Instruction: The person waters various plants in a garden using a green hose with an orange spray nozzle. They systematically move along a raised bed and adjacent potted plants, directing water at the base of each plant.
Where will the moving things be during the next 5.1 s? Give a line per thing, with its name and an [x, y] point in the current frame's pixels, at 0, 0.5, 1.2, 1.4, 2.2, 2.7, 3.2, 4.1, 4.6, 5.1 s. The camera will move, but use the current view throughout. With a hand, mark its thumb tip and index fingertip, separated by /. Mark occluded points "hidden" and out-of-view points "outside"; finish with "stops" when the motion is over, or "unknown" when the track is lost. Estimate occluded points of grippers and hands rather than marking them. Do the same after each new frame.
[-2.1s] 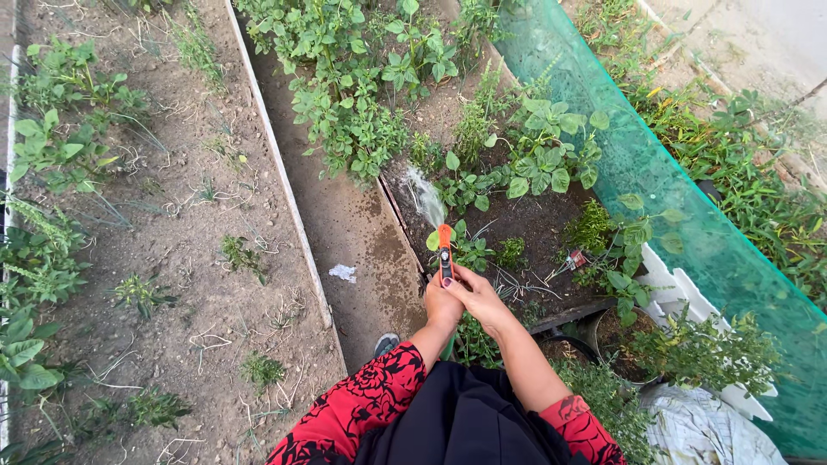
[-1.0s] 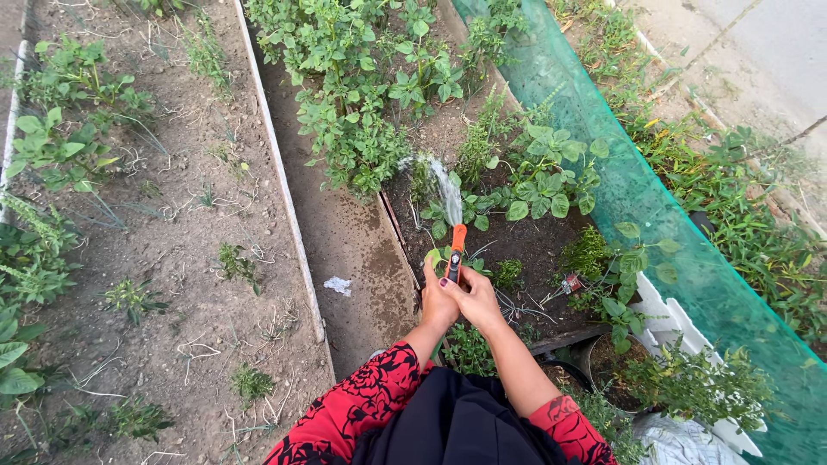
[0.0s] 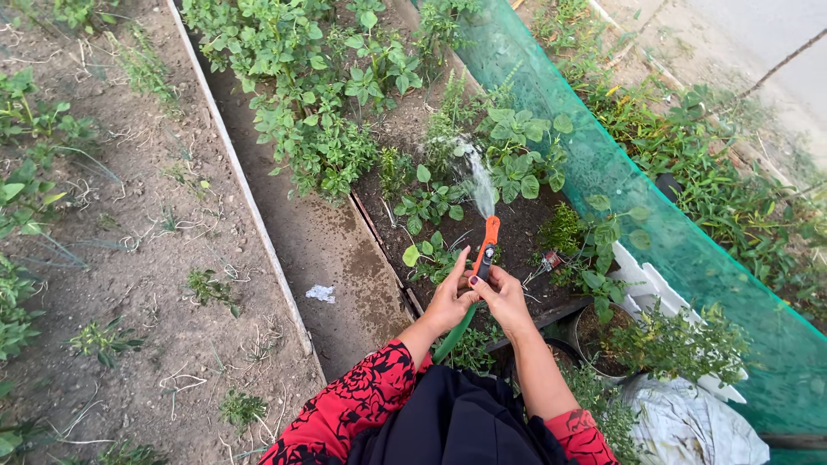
green hose with orange spray nozzle: [487, 249] [508, 259] [532, 273] [533, 275] [527, 281] [508, 297] [474, 302] [449, 292] [444, 301] [435, 286]
left hand: [481, 295]/[465, 248] [497, 307]/[478, 254] [480, 297]/[455, 258] [478, 298]/[454, 260] [468, 298]/[446, 266] [459, 300]/[437, 271] [447, 303]/[426, 278] [432, 299]/[409, 276] [427, 298]/[405, 276] [422, 293]/[400, 275]
right hand: [473, 279]/[472, 270] [490, 286]/[490, 275] [515, 299]/[515, 291] [517, 302]/[518, 293] [513, 304]/[513, 299] [498, 322]/[498, 322] [470, 332]/[472, 331] [448, 324]/[447, 320] [445, 329]/[446, 328] [436, 318]/[436, 310]

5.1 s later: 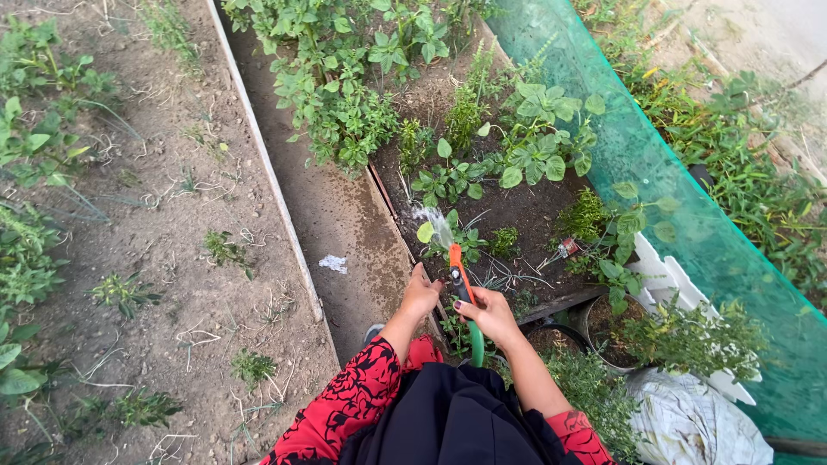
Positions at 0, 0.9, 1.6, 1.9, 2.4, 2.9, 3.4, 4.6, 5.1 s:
green hose with orange spray nozzle: [459, 274] [438, 188] [486, 175] [520, 153] [540, 148] [522, 148] [495, 144] [473, 160] [514, 151]
left hand: [443, 279]/[422, 259] [421, 238]/[415, 233] [473, 219]/[483, 219] [497, 195]/[505, 203] [503, 173]/[512, 186] [494, 175]/[504, 184] [473, 167]/[484, 185] [459, 183]/[468, 191] [496, 188]/[503, 192]
right hand: [458, 306]/[457, 298] [428, 218]/[430, 216] [470, 201]/[472, 196] [500, 177]/[502, 172] [518, 169]/[521, 165] [502, 166]/[509, 160] [481, 164]/[484, 161] [463, 182]/[467, 176] [495, 169]/[501, 165]

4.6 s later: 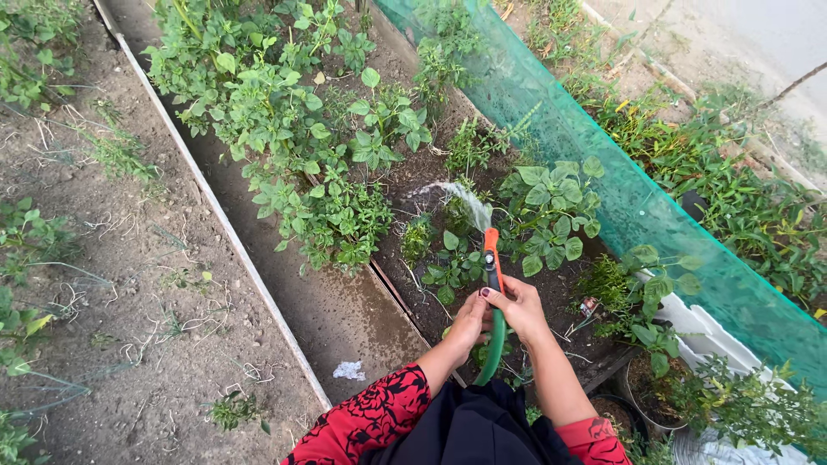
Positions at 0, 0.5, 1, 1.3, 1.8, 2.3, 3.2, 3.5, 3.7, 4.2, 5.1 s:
green hose with orange spray nozzle: [491, 261] [535, 245] [558, 252] [560, 255] [563, 261] [577, 277] [612, 324] [630, 348] [642, 372] [650, 409] [616, 403]
left hand: [482, 293]/[489, 291] [522, 290]/[527, 284] [539, 293]/[542, 289] [541, 296]/[544, 293] [545, 302]/[549, 303] [554, 314]/[561, 319] [581, 354]/[584, 362] [595, 375]/[596, 385] [604, 396]/[604, 406] [610, 426]/[603, 442] [587, 423]/[571, 432]
right hand: [487, 293]/[489, 281] [521, 275]/[525, 265] [541, 279]/[544, 272] [544, 281]/[546, 273] [546, 288]/[549, 279] [560, 300]/[561, 297] [590, 341]/[590, 338] [604, 362]/[605, 359] [615, 383]/[616, 381] [623, 416]/[618, 413] [600, 412]/[588, 412]

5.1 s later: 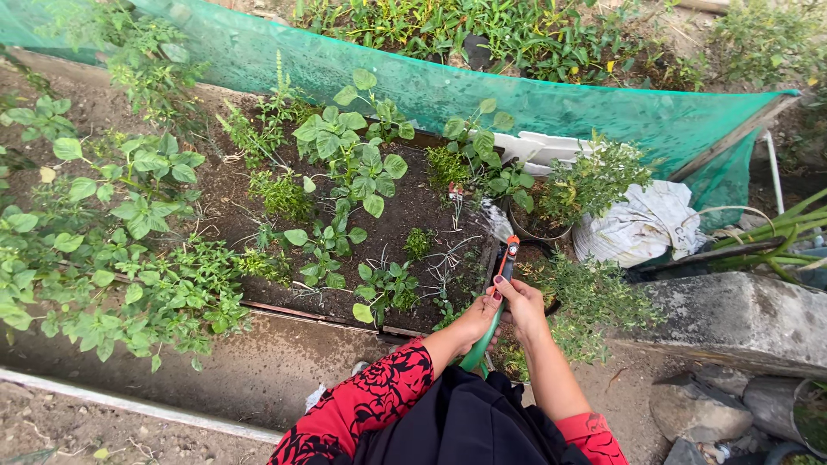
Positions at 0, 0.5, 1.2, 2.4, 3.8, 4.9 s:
green hose with orange spray nozzle: [508, 261] [473, 252] [429, 215] [389, 236] [396, 271] [382, 296]
left hand: [498, 293]/[497, 306] [470, 285]/[467, 286] [435, 262]/[429, 246] [399, 273]/[408, 261] [408, 294]/[439, 306] [400, 309]/[436, 311]
right hand: [500, 279]/[495, 284] [468, 272]/[465, 275] [427, 253]/[422, 239] [397, 266]/[394, 253] [413, 300]/[409, 294] [409, 318]/[402, 316]

